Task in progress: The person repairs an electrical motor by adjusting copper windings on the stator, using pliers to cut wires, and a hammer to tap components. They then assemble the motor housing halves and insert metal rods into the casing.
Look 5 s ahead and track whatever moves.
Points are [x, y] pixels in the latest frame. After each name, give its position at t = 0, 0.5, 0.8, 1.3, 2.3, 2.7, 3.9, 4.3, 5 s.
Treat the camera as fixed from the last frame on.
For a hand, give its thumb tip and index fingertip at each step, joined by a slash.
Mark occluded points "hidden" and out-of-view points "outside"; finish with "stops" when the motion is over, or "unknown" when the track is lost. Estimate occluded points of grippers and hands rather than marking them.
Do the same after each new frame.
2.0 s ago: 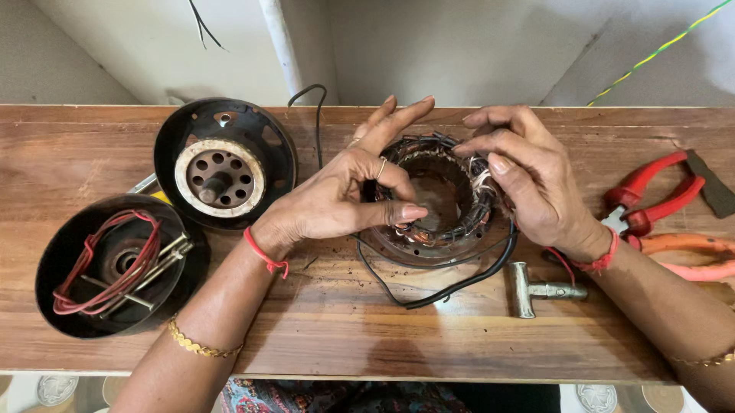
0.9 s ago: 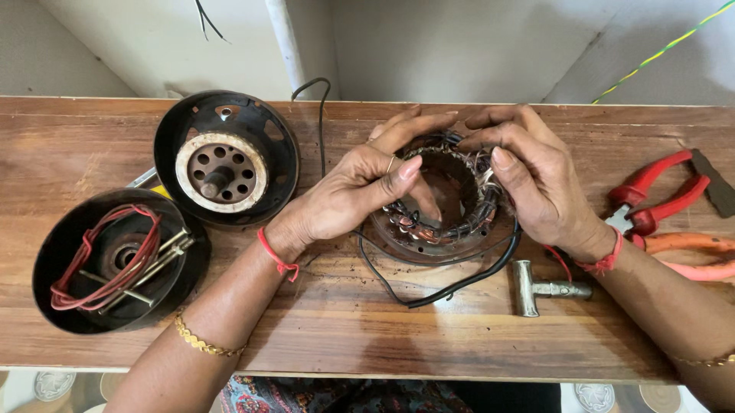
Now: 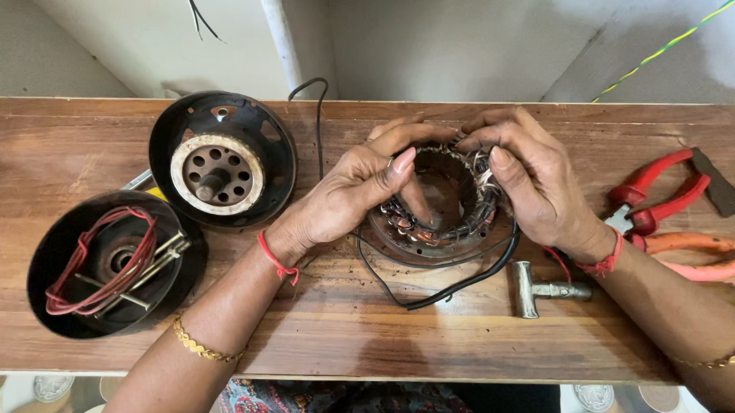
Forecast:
motor stator with copper windings: [435, 200] [434, 199] [439, 197] [441, 201] [433, 197] [436, 198] [423, 157] [420, 159] [416, 161]
left hand: [408, 162]/[428, 215] [398, 137]/[421, 126] [405, 160]/[422, 128] [402, 157]/[420, 133] [423, 179]/[396, 192] [406, 170]/[397, 169] [426, 200]/[378, 126] [426, 201]/[411, 96] [425, 210]/[410, 99]
right hand: [496, 155]/[468, 145] [505, 144]/[484, 125] [496, 157]/[470, 130] [494, 159]/[473, 136] [493, 177]/[477, 165] [486, 179]/[465, 177] [463, 204]/[471, 108] [575, 137]/[554, 103] [724, 181]/[728, 161]

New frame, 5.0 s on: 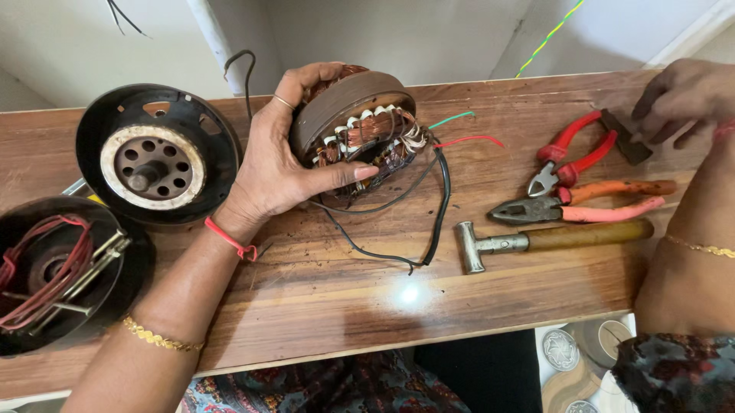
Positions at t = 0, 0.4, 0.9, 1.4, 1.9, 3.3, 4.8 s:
dark sandpaper strip: [626, 137] [626, 127] [387, 173] [358, 161] hidden hidden hidden
left hand: [372, 178]/[343, 72] [336, 125]/[321, 67] [355, 132]/[339, 112] [345, 116]/[337, 100] [347, 118]/[336, 97] [362, 120]/[336, 112] [365, 130]/[345, 95]
right hand: [640, 134]/[642, 118] [631, 114]/[629, 103] [414, 170]/[420, 155] [441, 126]/[445, 150] [396, 167]/[379, 148] [383, 185]/[379, 181] [397, 167]/[391, 158]

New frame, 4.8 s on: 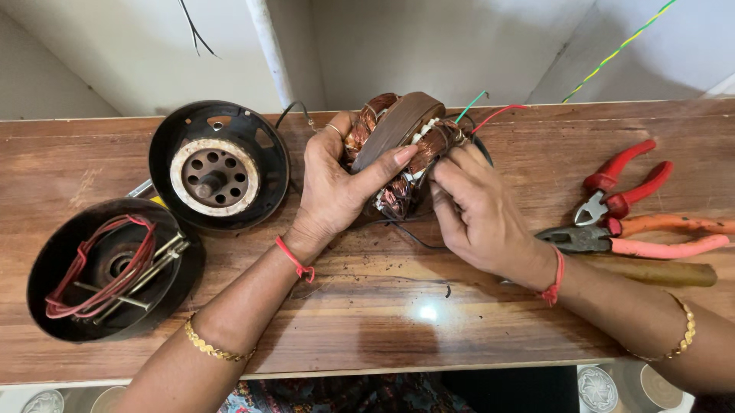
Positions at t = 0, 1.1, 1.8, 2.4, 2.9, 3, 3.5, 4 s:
left hand: [410, 156]/[391, 120] [403, 151]/[386, 133] [405, 155]/[384, 138] [408, 153]/[390, 115] [408, 155]/[391, 122] [408, 154]/[390, 122] [408, 155]/[390, 120] [408, 154]/[389, 129]
right hand: [436, 191]/[431, 182] [438, 199]/[430, 173] [423, 217]/[411, 200] [428, 223]/[434, 218] [428, 222]/[440, 222] [429, 223]/[440, 217] [430, 221]/[432, 217] [429, 212]/[433, 214]

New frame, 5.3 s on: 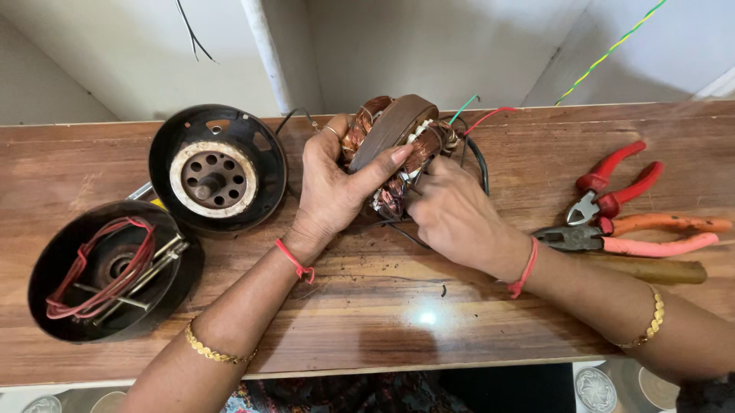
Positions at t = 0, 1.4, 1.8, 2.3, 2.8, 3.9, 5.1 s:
right hand: [426, 224]/[428, 215] [443, 195]/[443, 171] [439, 184]/[444, 168] [421, 191]/[420, 178] [416, 210]/[410, 202] [421, 215]/[417, 204] [418, 214]/[414, 209]

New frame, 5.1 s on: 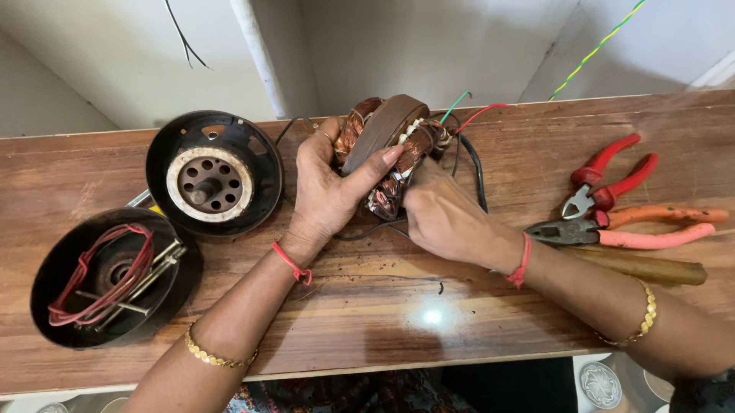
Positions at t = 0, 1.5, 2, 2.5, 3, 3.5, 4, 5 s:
left hand: [396, 154]/[377, 121] [395, 153]/[376, 125] [394, 151]/[374, 124] [394, 149]/[372, 124] [390, 152]/[370, 130] [391, 154]/[372, 129] [391, 153]/[370, 129] [395, 169]/[394, 156]
right hand: [414, 211]/[410, 205] [409, 211]/[408, 200] [396, 193]/[381, 178] [392, 191]/[377, 183] [397, 199]/[380, 192] [401, 202]/[387, 200] [411, 203]/[394, 203] [524, 160]/[507, 150]

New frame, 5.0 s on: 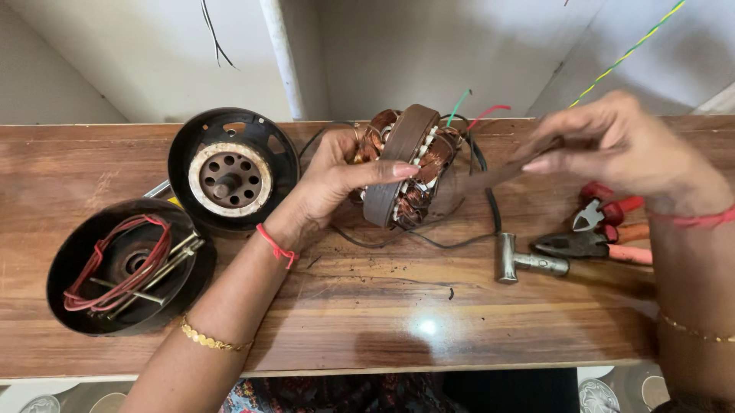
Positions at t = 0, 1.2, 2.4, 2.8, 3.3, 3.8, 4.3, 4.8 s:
dark sandpaper strip: [505, 172] [563, 198] stops
left hand: [408, 172]/[406, 160] [402, 198]/[414, 170] [381, 157]/[369, 164] [373, 168]/[377, 155] [375, 168]/[378, 158] [367, 146]/[371, 158] [372, 175]/[378, 162] [373, 165]/[378, 162]
right hand: [534, 169]/[517, 159] [444, 200]/[450, 157] [451, 182]/[456, 141] [449, 183]/[457, 141] [446, 184]/[459, 142] [437, 186]/[460, 144] [441, 184]/[458, 138] [438, 188]/[454, 140]

